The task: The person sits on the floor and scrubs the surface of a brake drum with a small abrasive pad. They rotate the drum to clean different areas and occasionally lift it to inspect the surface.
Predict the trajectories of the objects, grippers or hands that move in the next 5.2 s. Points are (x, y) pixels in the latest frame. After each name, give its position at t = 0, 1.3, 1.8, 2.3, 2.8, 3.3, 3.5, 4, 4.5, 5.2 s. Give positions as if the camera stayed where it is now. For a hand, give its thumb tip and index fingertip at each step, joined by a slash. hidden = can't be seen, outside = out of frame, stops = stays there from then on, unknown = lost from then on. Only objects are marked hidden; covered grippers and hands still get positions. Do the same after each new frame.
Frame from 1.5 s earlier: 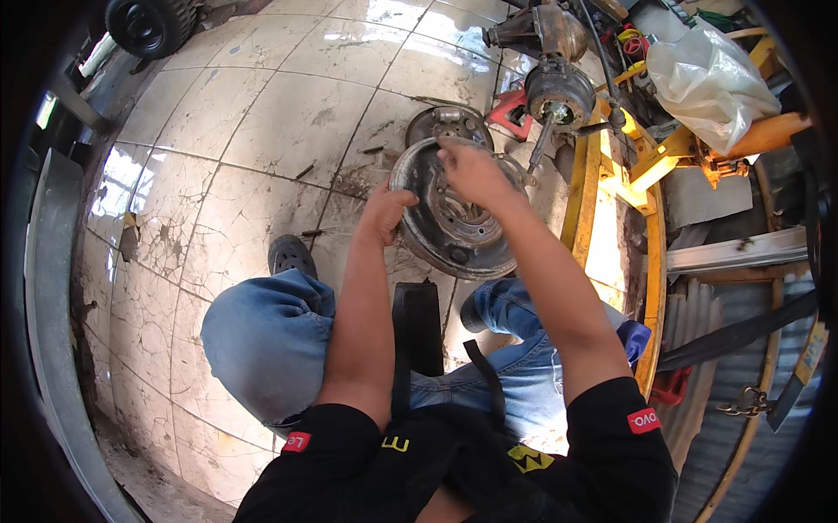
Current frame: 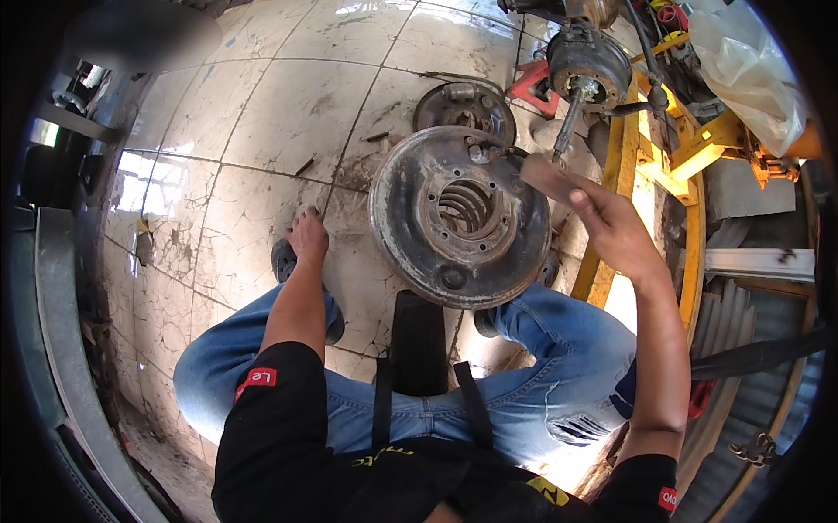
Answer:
brown abrasive pad: (550, 180) (509, 209) (509, 209) (509, 209) (509, 209) (509, 209) (509, 209) (509, 209) (509, 209) (496, 136)
thin dark metal tool: hidden hidden hidden hidden hidden (499, 122) (506, 131) (521, 151) (566, 210) hidden
left hand: (318, 216)/(316, 211) (383, 182)/(363, 175) (394, 196)/(384, 199) (396, 198)/(385, 199) (394, 196)/(380, 198) (394, 199)/(385, 197) (393, 198)/(384, 195) (391, 196)/(380, 197) (392, 197)/(380, 201) (405, 203)/(379, 192)
right hand: (573, 192)/(566, 177) (484, 150)/(482, 138) (473, 136)/(476, 130) (465, 146)/(472, 139) (483, 136)/(490, 129) (497, 116)/(500, 108) (499, 134)/(504, 126) (536, 159)/(538, 153) (571, 196)/(582, 186) (507, 167)/(511, 140)

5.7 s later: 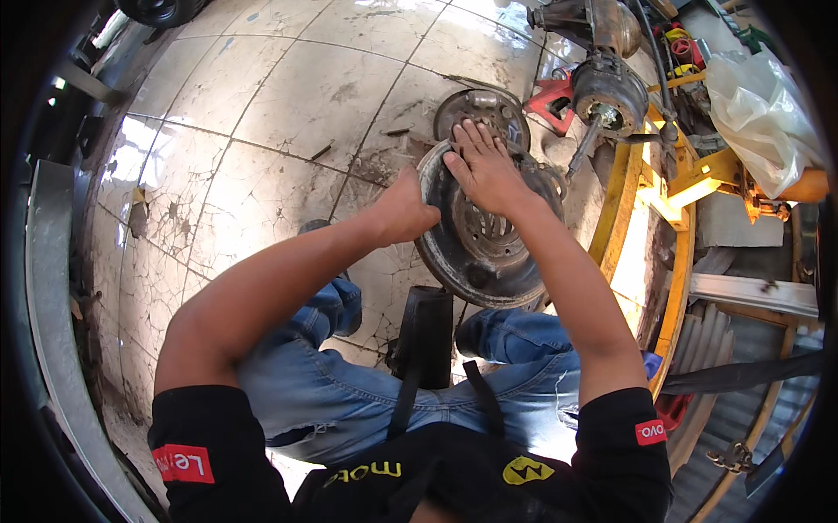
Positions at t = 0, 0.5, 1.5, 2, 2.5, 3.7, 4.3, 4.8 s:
left hand: (433, 209)/(413, 182) (435, 204)/(417, 165) (441, 206)/(434, 165) (440, 206)/(426, 168) (441, 208)/(433, 167) (449, 209)/(438, 169) stops
right hand: (450, 156)/(460, 127) (446, 134)/(458, 118) (461, 131)/(463, 111) (461, 140)/(463, 122) (454, 160)/(472, 130) (450, 151)/(459, 128) (439, 164)/(446, 138) (447, 141)/(453, 122)

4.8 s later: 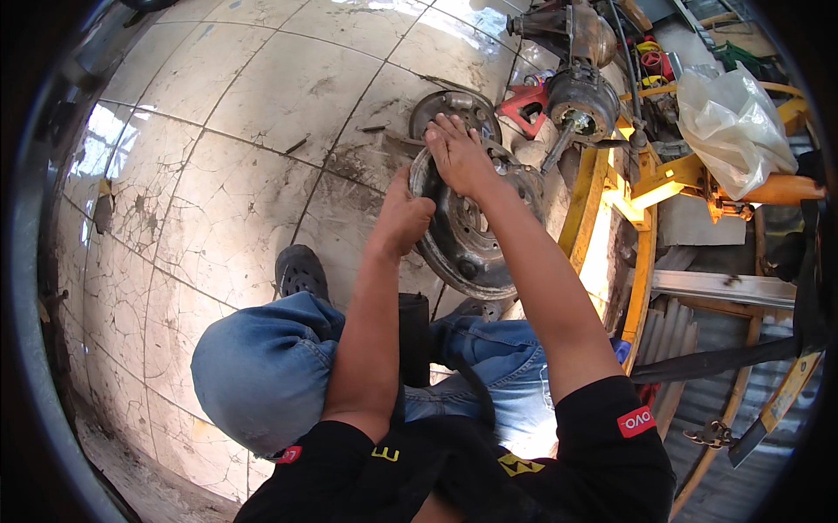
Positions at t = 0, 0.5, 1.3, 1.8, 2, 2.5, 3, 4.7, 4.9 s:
brown abrasive pad: hidden hidden (450, 137) (460, 132) (458, 137) (460, 133) hidden (479, 166) (479, 166)
left hand: (430, 206)/(424, 168) (427, 206)/(418, 169) (427, 204)/(423, 172) (430, 207)/(421, 169) (427, 205)/(417, 169) (428, 207)/(424, 173) (430, 210)/(426, 172) (414, 198)/(397, 162) (421, 199)/(410, 162)
right hand: (428, 140)/(432, 123) (450, 147)/(450, 127) (453, 147)/(465, 127) (462, 137)/(470, 128) (464, 147)/(471, 132) (463, 143)/(475, 130) (467, 141)/(478, 126) (517, 143)/(506, 152) (569, 212)/(560, 216)

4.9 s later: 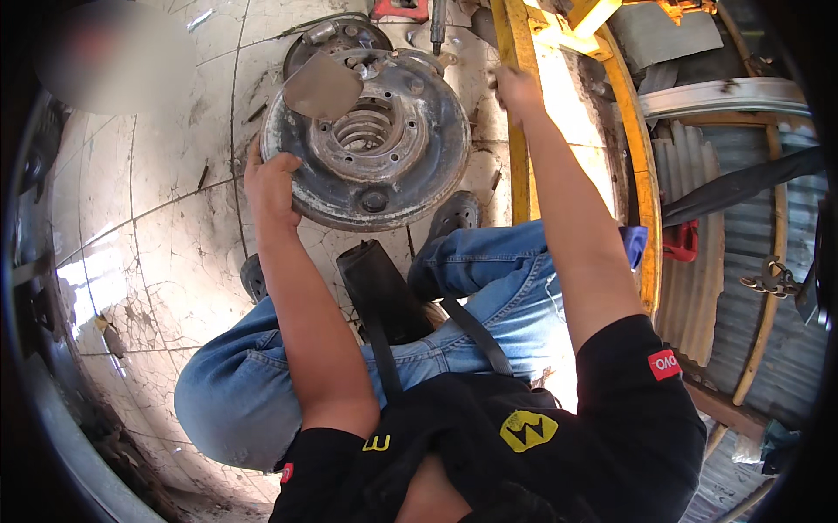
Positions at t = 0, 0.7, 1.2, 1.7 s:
left hand: (293, 159)/(272, 130) (289, 172)/(274, 137) (301, 159)/(281, 135) (300, 155)/(288, 151)
right hand: (490, 71)/(485, 80) (474, 175)/(487, 169) (503, 46)/(509, 39) (413, 88)/(408, 76)

